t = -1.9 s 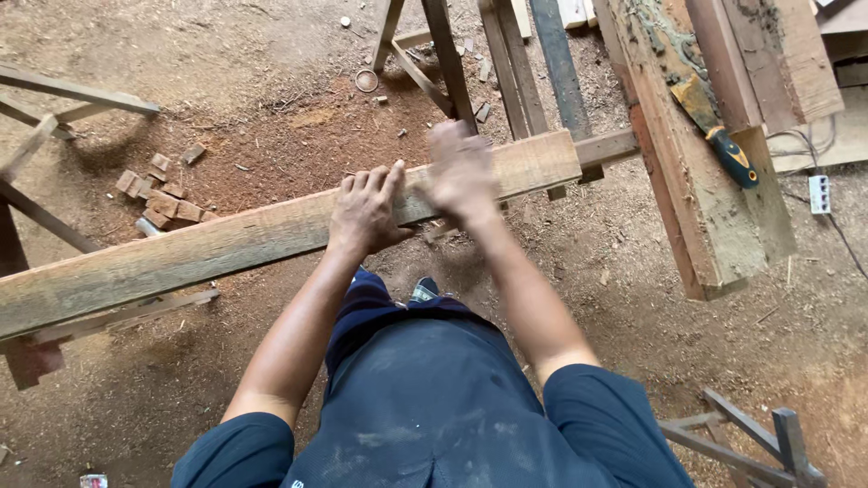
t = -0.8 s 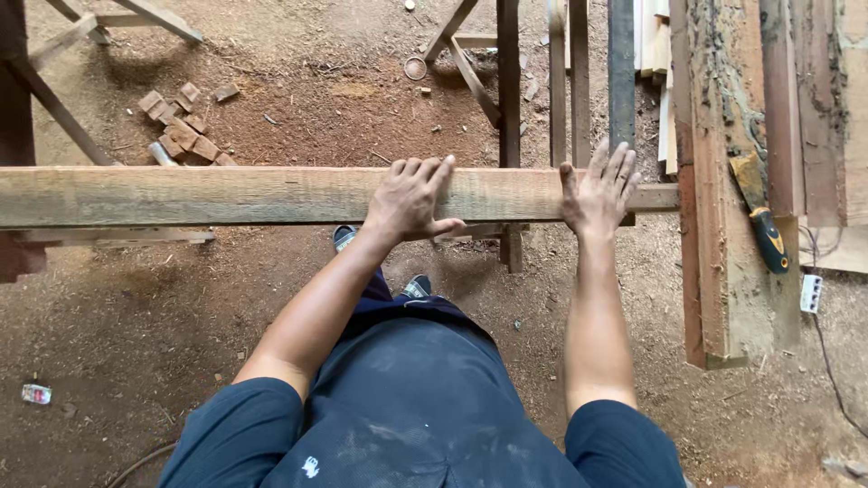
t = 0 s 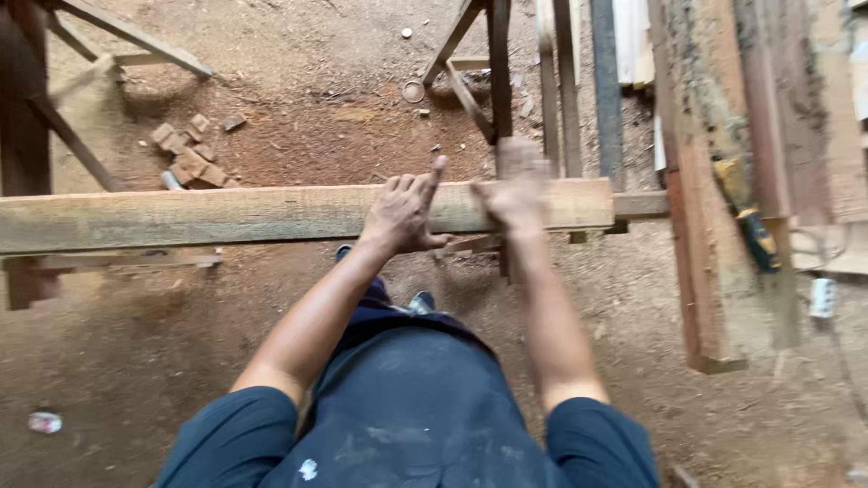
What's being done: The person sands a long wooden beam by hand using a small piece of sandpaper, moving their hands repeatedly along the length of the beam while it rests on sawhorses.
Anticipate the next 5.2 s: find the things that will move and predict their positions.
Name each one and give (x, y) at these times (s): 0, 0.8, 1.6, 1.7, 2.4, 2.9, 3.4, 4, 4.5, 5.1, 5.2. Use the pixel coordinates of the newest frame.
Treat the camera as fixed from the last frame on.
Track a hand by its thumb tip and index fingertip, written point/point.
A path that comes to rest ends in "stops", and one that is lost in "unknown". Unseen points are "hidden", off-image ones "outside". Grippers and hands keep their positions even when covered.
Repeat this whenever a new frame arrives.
small dark piece of sandpaper: (521, 163) (565, 187) (486, 187) (479, 197) (575, 196) (581, 202) (489, 194) (576, 193) (558, 210) (392, 222) (448, 218)
left hand: (453, 245)/(434, 156) (454, 252)/(452, 162) (449, 237)/(457, 161) (445, 254)/(449, 164) (457, 261)/(456, 171) (432, 226)/(409, 142) (379, 182)/(364, 168) (343, 205)/(322, 191) (281, 188)/(244, 159) (228, 218)/(218, 210) (234, 219)/(223, 212)
right hand: (462, 184)/(504, 153) (505, 205)/(553, 169) (438, 224)/(473, 172) (436, 241)/(468, 189) (557, 193)/(558, 179) (543, 210)/(566, 177) (436, 249)/(468, 190) (528, 200)/(557, 196) (511, 223)/(540, 180) (363, 245)/(375, 205) (406, 229)/(433, 195)

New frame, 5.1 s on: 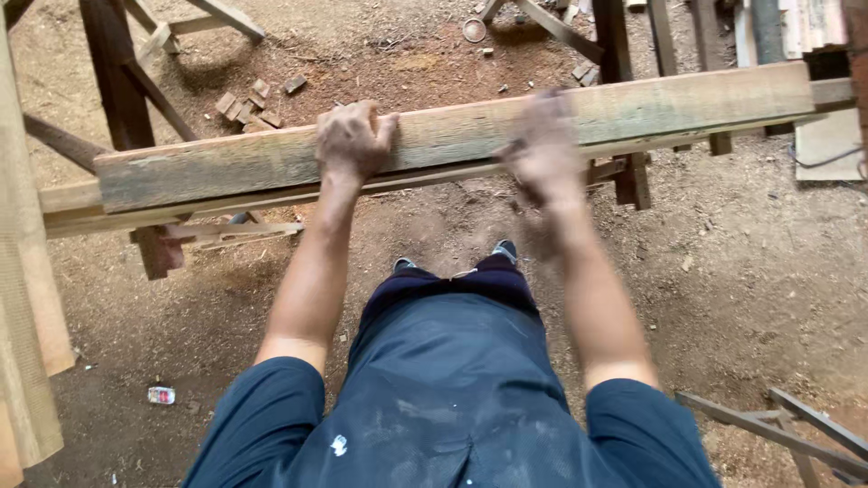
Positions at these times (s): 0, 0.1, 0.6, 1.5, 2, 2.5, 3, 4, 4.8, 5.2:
small dark piece of sandpaper: (549, 111) (619, 95) (429, 130) (582, 104) (413, 138) (418, 135) (377, 135) (457, 112) (238, 144) (207, 145)
left hand: (395, 112)/(378, 110) (399, 114)/(382, 112) (382, 115)/(374, 104) (392, 136)/(396, 112) (424, 171)/(419, 125) (433, 159)/(428, 125) (370, 138)/(366, 108) (431, 104)/(422, 78) (258, 153)/(266, 139) (232, 158)/(235, 143)
right hand: (513, 143)/(532, 93) (566, 117)/(601, 71) (405, 193)/(413, 132) (500, 136)/(532, 104) (443, 129)/(420, 131) (491, 121)/(518, 98) (506, 93)/(526, 94) (502, 124)/(496, 51) (323, 183)/(311, 101) (326, 185)/(318, 104)

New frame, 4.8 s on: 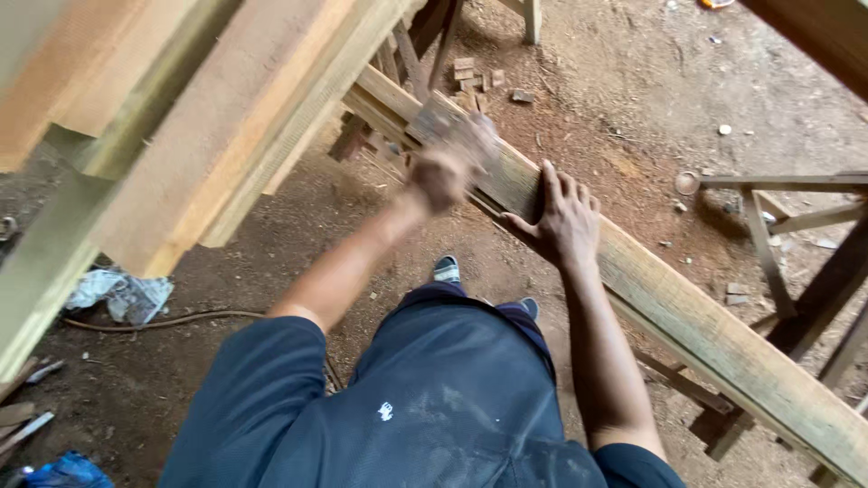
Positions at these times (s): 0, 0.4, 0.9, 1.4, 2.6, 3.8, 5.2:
small dark piece of sandpaper: (475, 136) (453, 112) (466, 119) (480, 132) (546, 196) (593, 202) (466, 85)
left hand: (483, 157)/(493, 149) (461, 139)/(469, 128) (464, 142)/(478, 131) (478, 159)/(497, 135) (528, 211)/(545, 198) (563, 217)/(591, 202) (475, 115)/(486, 86)
right hand: (498, 217)/(550, 159) (497, 218)/(550, 163) (496, 219)/(548, 166) (497, 218)/(548, 165) (542, 196)/(581, 156) (615, 234)/(652, 202) (646, 228)/(659, 213)

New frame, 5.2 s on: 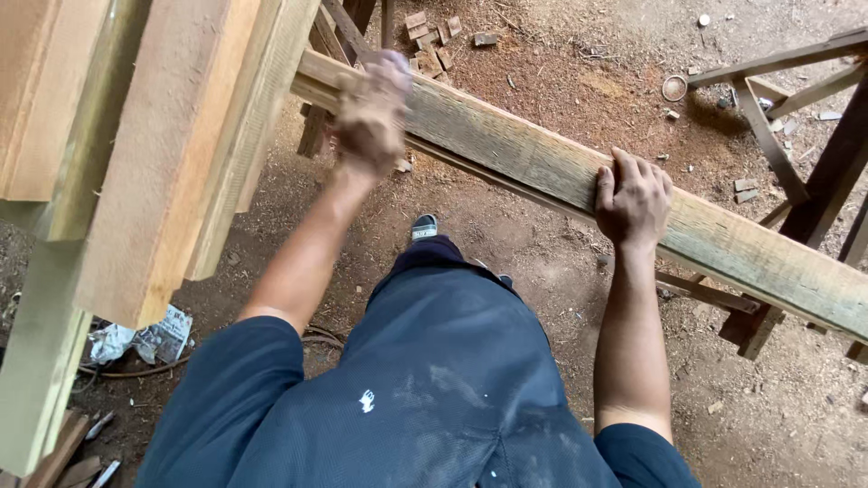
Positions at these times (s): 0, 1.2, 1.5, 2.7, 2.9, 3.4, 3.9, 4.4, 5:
small dark piece of sandpaper: (388, 75) (531, 175) (613, 208) (688, 242) (643, 221) (760, 294) (744, 259) (685, 251) (669, 231)
left hand: (405, 102)/(409, 70) (462, 114)/(461, 90) (456, 115)/(461, 93) (460, 141)/(461, 108) (463, 162)/(471, 105) (523, 223)/(547, 147) (574, 251)/(624, 176) (592, 260)/(644, 194) (594, 252)/(656, 191)
right hand: (608, 169)/(620, 151) (457, 185)/(527, 152) (535, 173)/(614, 157) (623, 205)/(681, 197) (612, 205)/(621, 202) (701, 235)/(735, 248) (681, 249)/(727, 231) (608, 246)/(695, 219) (607, 223)/(670, 204)

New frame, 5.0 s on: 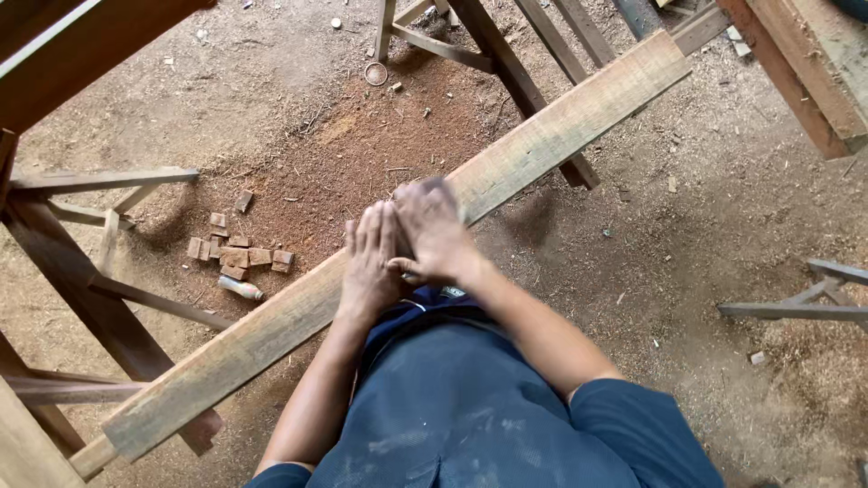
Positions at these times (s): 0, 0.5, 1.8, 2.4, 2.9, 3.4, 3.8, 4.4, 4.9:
small dark piece of sandpaper: (433, 199) (583, 104) (534, 112) (501, 135) (501, 113) (535, 101) (564, 89) (611, 69) hidden
left hand: (420, 271)/(383, 204) (428, 275)/(383, 205) (494, 212)/(450, 139) (488, 207)/(445, 132) (498, 203)/(451, 127) (503, 198)/(450, 120) (505, 198)/(450, 118) (503, 198)/(459, 128) (506, 192)/(462, 126)
right hand: (395, 253)/(409, 186) (515, 146)/(554, 87) (486, 169)/(500, 95) (472, 199)/(479, 127) (475, 154)/(486, 91) (480, 126)/(507, 106) (545, 94)/(573, 56) (533, 129)/(572, 76) (551, 101)/(597, 36)

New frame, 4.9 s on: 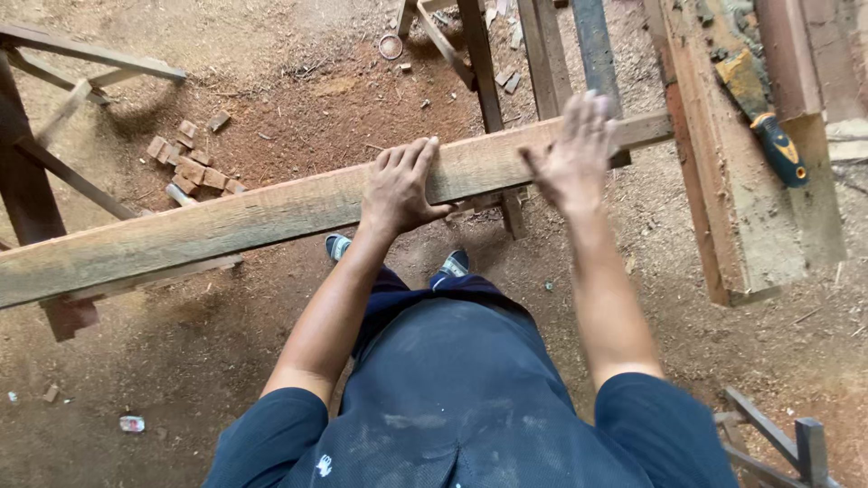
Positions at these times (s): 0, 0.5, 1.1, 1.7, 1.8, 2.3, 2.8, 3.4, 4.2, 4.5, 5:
small dark piece of sandpaper: hidden hidden (532, 151) (552, 147) (491, 167) (528, 156) (568, 151) (572, 154) (522, 176) (514, 167) (558, 151)
left hand: (451, 214)/(429, 138) (457, 217)/(438, 144) (462, 220)/(444, 156) (469, 226)/(448, 156) (463, 227)/(448, 154) (473, 237)/(448, 165) (472, 233)/(445, 162) (481, 237)/(451, 164) (484, 240)/(453, 167) (488, 240)/(460, 165) (489, 240)/(460, 166)
right hand: (518, 144)/(578, 100) (528, 143)/(585, 94) (473, 180)/(515, 128) (487, 170)/(528, 128) (448, 200)/(473, 150) (474, 186)/(510, 141) (511, 165)/(563, 117) (505, 183)/(554, 135) (485, 236)/(512, 178) (478, 233)/(505, 170) (501, 213)/(536, 161)

